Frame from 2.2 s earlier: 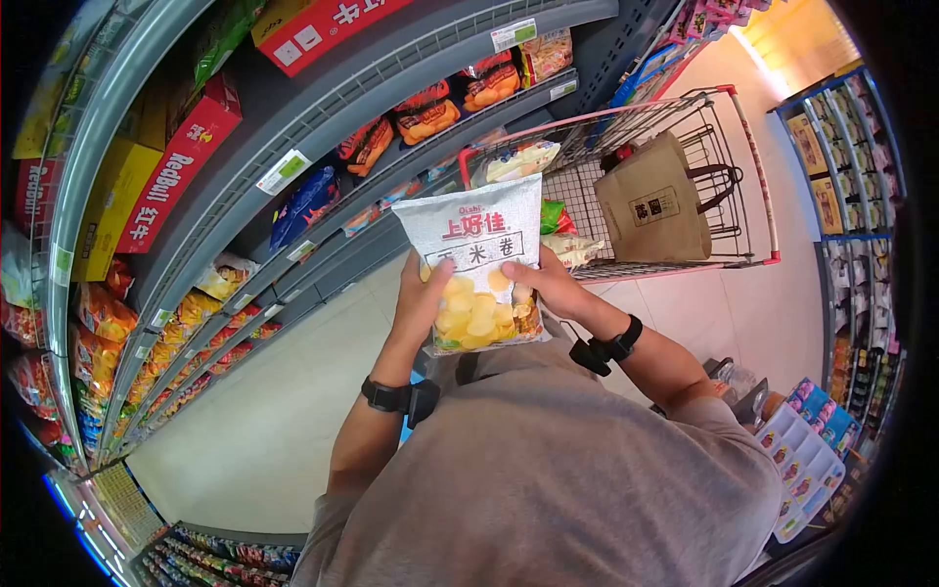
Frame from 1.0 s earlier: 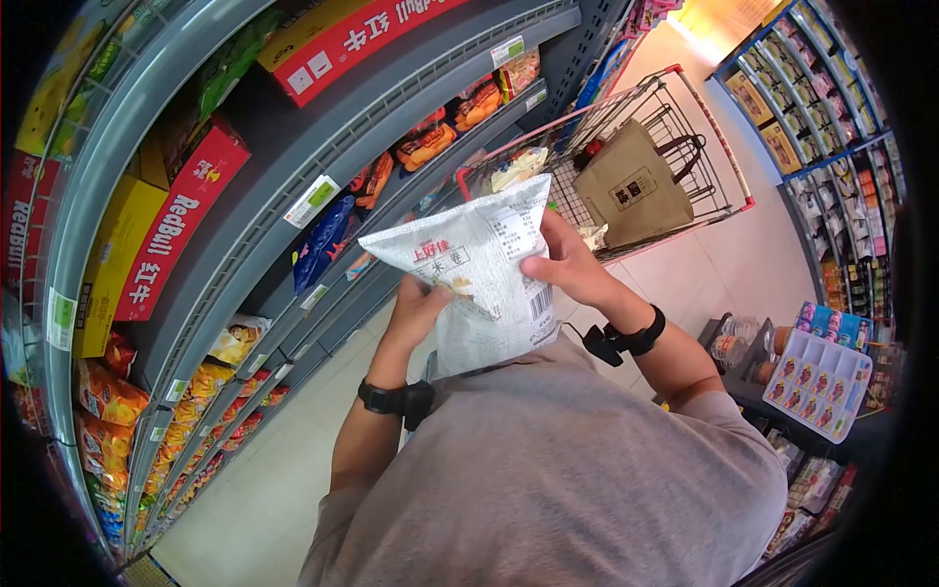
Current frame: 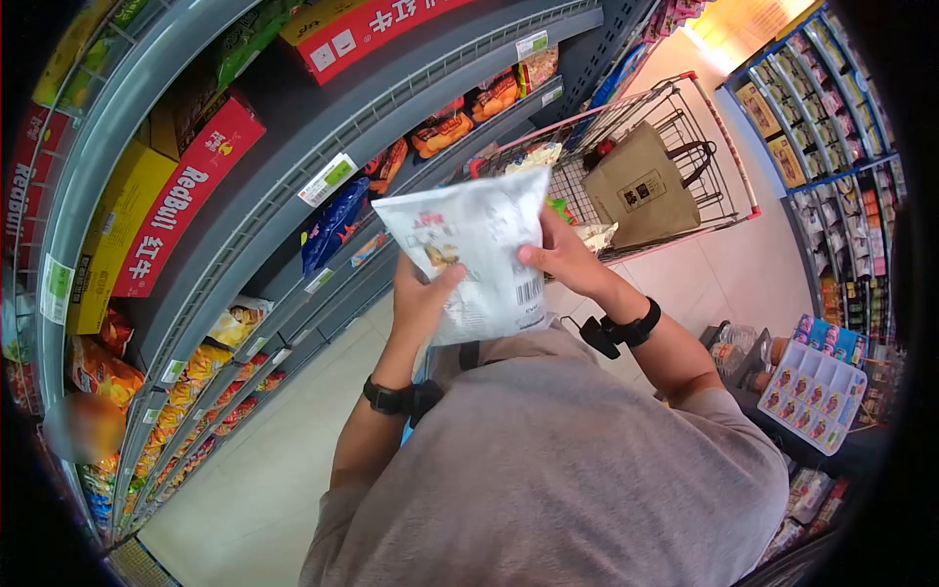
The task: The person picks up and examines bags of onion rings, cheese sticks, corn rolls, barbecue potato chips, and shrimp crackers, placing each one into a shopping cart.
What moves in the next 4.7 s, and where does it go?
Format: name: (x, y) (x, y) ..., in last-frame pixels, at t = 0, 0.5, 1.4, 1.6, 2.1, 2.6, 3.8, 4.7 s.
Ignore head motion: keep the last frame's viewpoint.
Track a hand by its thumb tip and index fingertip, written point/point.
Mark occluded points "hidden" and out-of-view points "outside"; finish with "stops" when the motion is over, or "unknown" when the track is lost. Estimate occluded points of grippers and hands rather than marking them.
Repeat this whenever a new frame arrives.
white Oishi corn roll bag: (472, 257) (482, 250) (474, 251) (478, 252) (516, 256) (564, 247) (598, 194) (598, 194)
left hand: (463, 268)/(436, 234) (461, 252)/(448, 238) (446, 250)/(439, 238) (451, 250)/(445, 240) (492, 248)/(515, 245) (598, 220)/(588, 220) (777, 551)/(875, 379) (208, 335)/(205, 333)
right hand: (517, 256)/(510, 208) (526, 252)/(510, 235) (529, 301)/(510, 260) (535, 304)/(510, 257) (581, 253)/(548, 242) (639, 232)/(629, 228) (547, 249)/(534, 242) (471, 320)/(457, 317)

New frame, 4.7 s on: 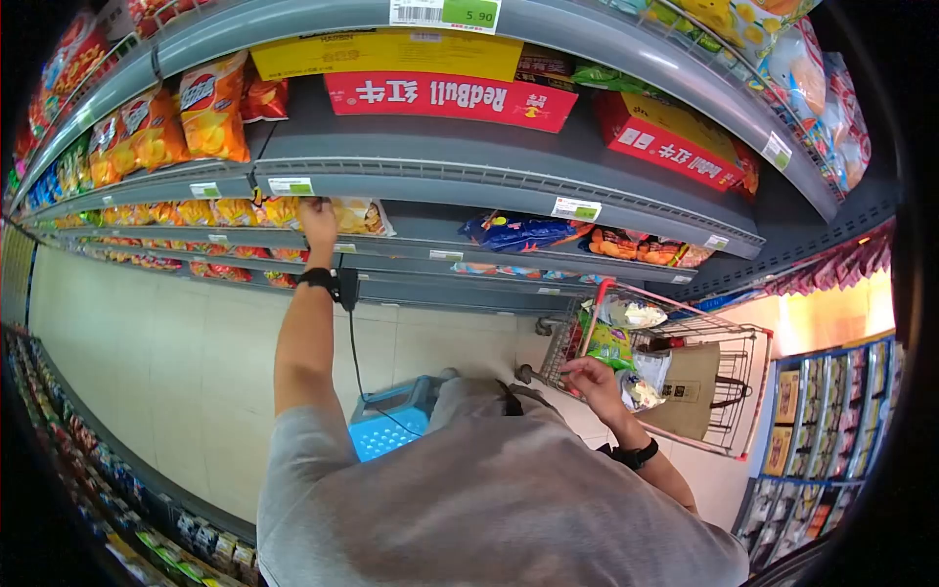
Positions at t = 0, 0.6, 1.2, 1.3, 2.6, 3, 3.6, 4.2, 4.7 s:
white Oishi corn roll bag: (358, 217) (356, 217) (434, 312) (468, 322) (649, 376) (662, 356) (640, 340) (600, 341) (605, 345)
left hand: (326, 198)/(323, 193) (330, 207)/(330, 209) (399, 323)/(396, 327) (431, 333)/(421, 332) (694, 348)/(680, 333) (693, 375)/(697, 362) (675, 361)/(664, 327) (616, 342)/(613, 323) (629, 353)/(626, 315)
right hand: (573, 379)/(567, 370) (506, 342)/(501, 330) (447, 338)/(459, 282) (482, 338)/(489, 300) (705, 381)/(690, 362) (710, 363)/(704, 352) (689, 390)/(704, 348) (685, 350)/(690, 322) (675, 345)/(677, 329)

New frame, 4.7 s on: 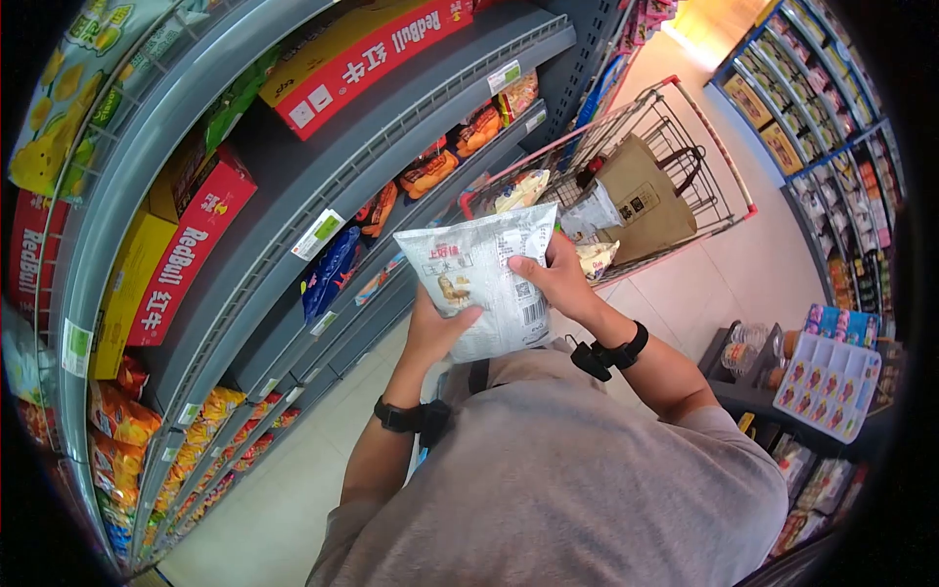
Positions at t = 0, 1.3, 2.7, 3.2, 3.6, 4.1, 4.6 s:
white Oishi corn roll bag: (486, 282) (532, 239) (587, 224) stops
blue barbecue potato chip bag: (330, 271) (330, 271) (330, 271) (331, 270) (334, 281) (405, 335) (455, 319)
left hand: (478, 307)/(451, 266) (538, 227)/(510, 209) (456, 266)/(450, 261) (324, 317)/(296, 309) (305, 329)/(297, 320) (325, 335)/(334, 342) (352, 294)/(367, 294)
right hand: (512, 261)/(509, 233) (588, 219)/(571, 210) (569, 236)/(558, 222) (374, 251)/(364, 221) (369, 263)/(355, 242) (439, 258)/(447, 259) (492, 332)/(468, 276)

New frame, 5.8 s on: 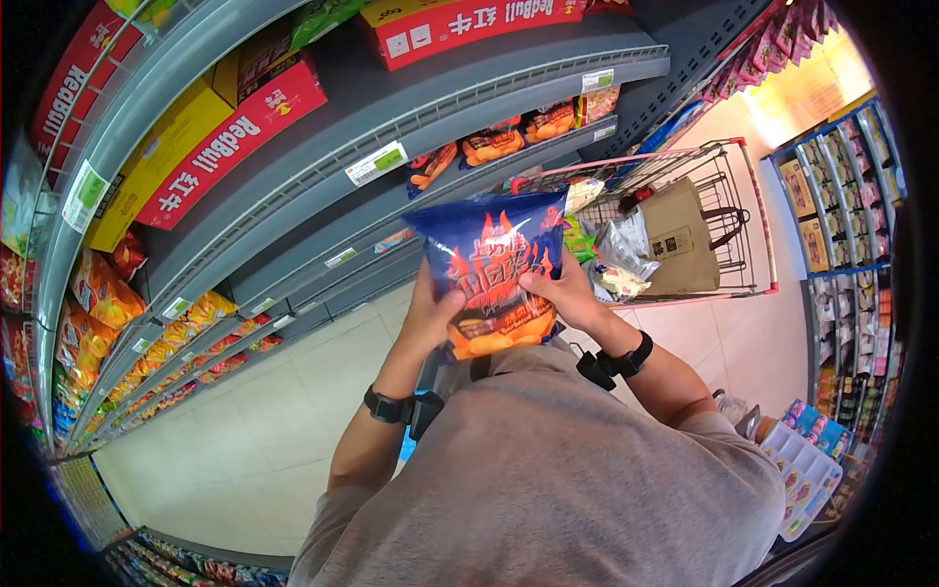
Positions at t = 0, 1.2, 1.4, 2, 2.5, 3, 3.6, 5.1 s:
blue barbecue potato chip bag: (494, 273) (493, 274) (496, 269) (496, 272) (498, 261) (499, 273) (512, 270) (592, 259)
left hand: (469, 288)/(445, 243) (471, 293)/(451, 251) (488, 310)/(456, 247) (488, 302)/(462, 256) (469, 273)/(450, 250) (474, 272)/(471, 260) (509, 264)/(498, 255) (657, 242)/(616, 234)
right hand: (523, 274)/(525, 244) (539, 284)/(533, 230) (528, 271)/(535, 234) (531, 278)/(539, 236) (524, 262)/(519, 248) (522, 269)/(517, 254) (558, 258)/(545, 251) (669, 254)/(658, 243)

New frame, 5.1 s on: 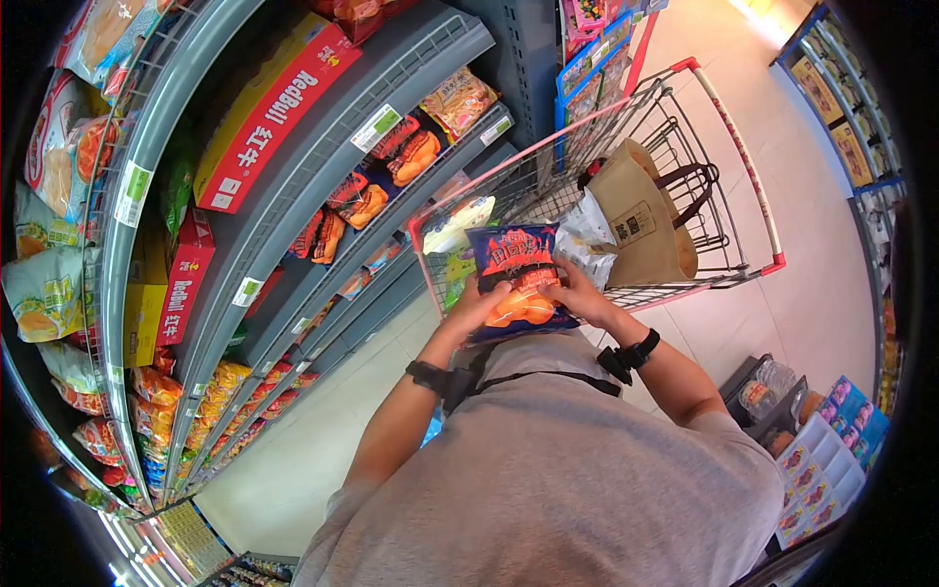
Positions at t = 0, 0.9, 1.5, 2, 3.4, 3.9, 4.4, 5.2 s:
blue barbecue potato chip bag: (516, 276) (554, 242) stops
blue barbecue potato chip bag: (318, 236) (318, 236) (311, 262) (337, 337) (496, 306) (483, 300) (446, 284) (462, 267)
left hand: (511, 281)/(484, 271) (318, 271)/(306, 266) (287, 288)/(280, 280) (287, 341)/(287, 332) (476, 316)/(463, 292) (461, 312)/(449, 287) (416, 297)/(411, 275) (437, 276)/(432, 252)
right hand: (542, 287)/(545, 265) (422, 317)/(418, 294) (356, 328)/(353, 309) (335, 362)/(347, 311) (519, 301)/(510, 282) (502, 295)/(498, 275) (466, 282)/(468, 262) (508, 278)/(509, 229)

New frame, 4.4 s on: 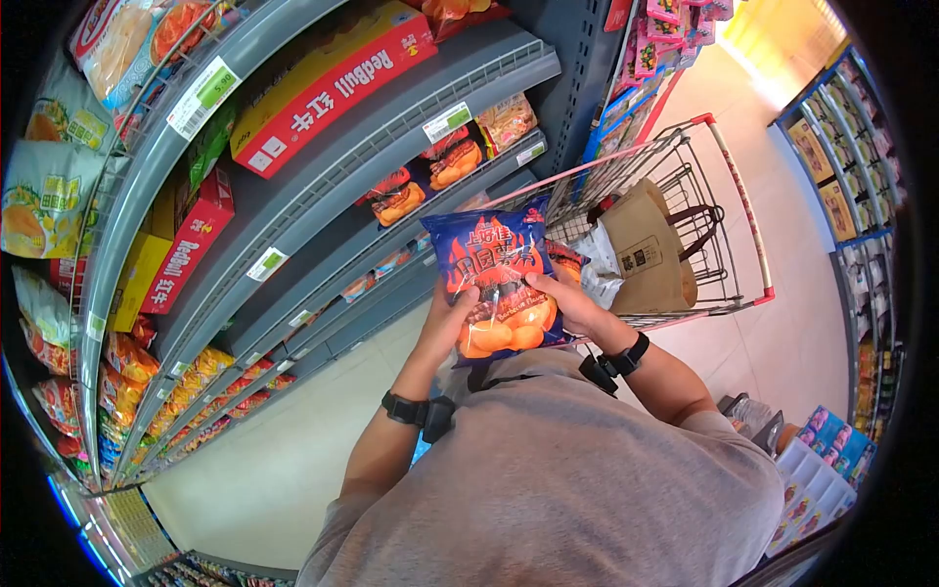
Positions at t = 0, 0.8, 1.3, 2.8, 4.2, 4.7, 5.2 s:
blue barbecue potato chip bag: (496, 280) (514, 264) (529, 282) (553, 266) stops
blue barbecue potato chip bag: (395, 198) (395, 198) (395, 198) (395, 198) (453, 277) (500, 333) (443, 357)
left hand: (473, 286)/(462, 268) (499, 268)/(487, 247) (506, 268)/(519, 267) (370, 207)/(368, 198) (418, 277)/(411, 277) (484, 348)/(439, 294) (405, 348)/(395, 335)
right hand: (529, 275)/(521, 261) (574, 272)/(570, 232) (575, 273)/(554, 276) (557, 299)/(570, 276) (520, 318)/(527, 266) (523, 336)/(513, 309) (468, 384)/(459, 329)

